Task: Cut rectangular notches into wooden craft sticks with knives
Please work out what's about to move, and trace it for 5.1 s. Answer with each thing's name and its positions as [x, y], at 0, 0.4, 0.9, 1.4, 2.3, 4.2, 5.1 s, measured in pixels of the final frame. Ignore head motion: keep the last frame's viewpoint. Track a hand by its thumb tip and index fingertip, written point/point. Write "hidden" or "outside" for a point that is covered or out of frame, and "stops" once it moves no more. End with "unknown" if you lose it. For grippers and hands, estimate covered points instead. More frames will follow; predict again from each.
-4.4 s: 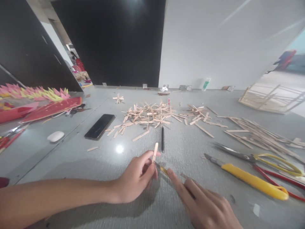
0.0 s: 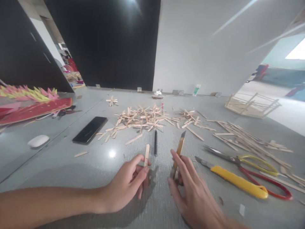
wooden craft stick with rectangular notch: [146, 161] [146, 163] [147, 163] [146, 163] [147, 163] [158, 188] [157, 188]
slim gold craft knife: [179, 153] [170, 155] [167, 154] stops
large yellow utility knife: [232, 178] [232, 178] [232, 178] [232, 178] [232, 178] [196, 186] [192, 189]
left hand: [151, 166]/[149, 173] [151, 168]/[149, 168] [151, 168]/[149, 166] [151, 168]/[149, 165] [151, 168]/[149, 166] [159, 221]/[162, 180] [159, 219]/[163, 179]
right hand: [170, 176]/[170, 152] [173, 173]/[170, 151] [173, 175]/[164, 161] [172, 176]/[163, 163] [172, 176]/[162, 168] [194, 191]/[178, 183] [187, 187]/[175, 193]

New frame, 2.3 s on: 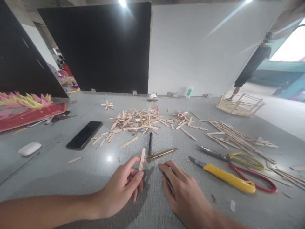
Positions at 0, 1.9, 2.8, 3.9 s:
wooden craft stick with rectangular notch: [142, 165] [152, 189] stops
large yellow utility knife: [223, 176] [190, 185] [185, 188] [183, 197]
left hand: [145, 170]/[144, 167] [153, 223]/[157, 181] stops
right hand: [166, 177]/[157, 169] [186, 190]/[172, 183] [179, 186]/[167, 193] [196, 204]/[171, 199]

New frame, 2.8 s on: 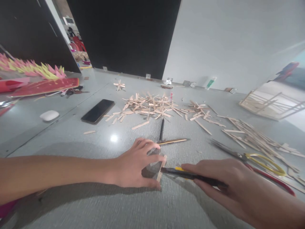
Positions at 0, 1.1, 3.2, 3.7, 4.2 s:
large yellow utility knife: [195, 176] [190, 182] [173, 176] [173, 173] [174, 170]
left hand: [161, 196]/[167, 164] [163, 196]/[166, 163] [165, 199]/[168, 166] [164, 195]/[160, 172] [161, 201]/[168, 164]
right hand: [194, 173]/[181, 176] [208, 191]/[182, 182] [210, 194]/[173, 179] unknown

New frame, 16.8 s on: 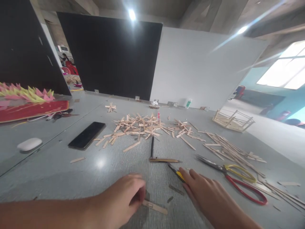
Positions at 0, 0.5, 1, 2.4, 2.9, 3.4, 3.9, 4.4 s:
wooden craft stick with rectangular notch: [152, 205] [142, 168] [142, 173] [142, 174] [144, 173] [144, 173] [143, 171] [145, 171]
slim gold craft knife: [165, 160] [165, 160] [165, 160] [165, 160] [165, 160] [167, 163] [179, 169] [172, 180]
left hand: [136, 203]/[144, 203] [148, 170]/[147, 187] [152, 180]/[151, 164] [149, 181]/[146, 159] [150, 178]/[149, 165] [149, 174]/[148, 167] [149, 174]/[148, 168] [149, 175]/[149, 170]
right hand: [192, 182]/[180, 174] [197, 188]/[179, 170] [198, 189]/[178, 167] [197, 190]/[178, 168] [204, 188]/[188, 176] [174, 172]/[169, 168] [176, 172]/[174, 170] [175, 186]/[168, 177]

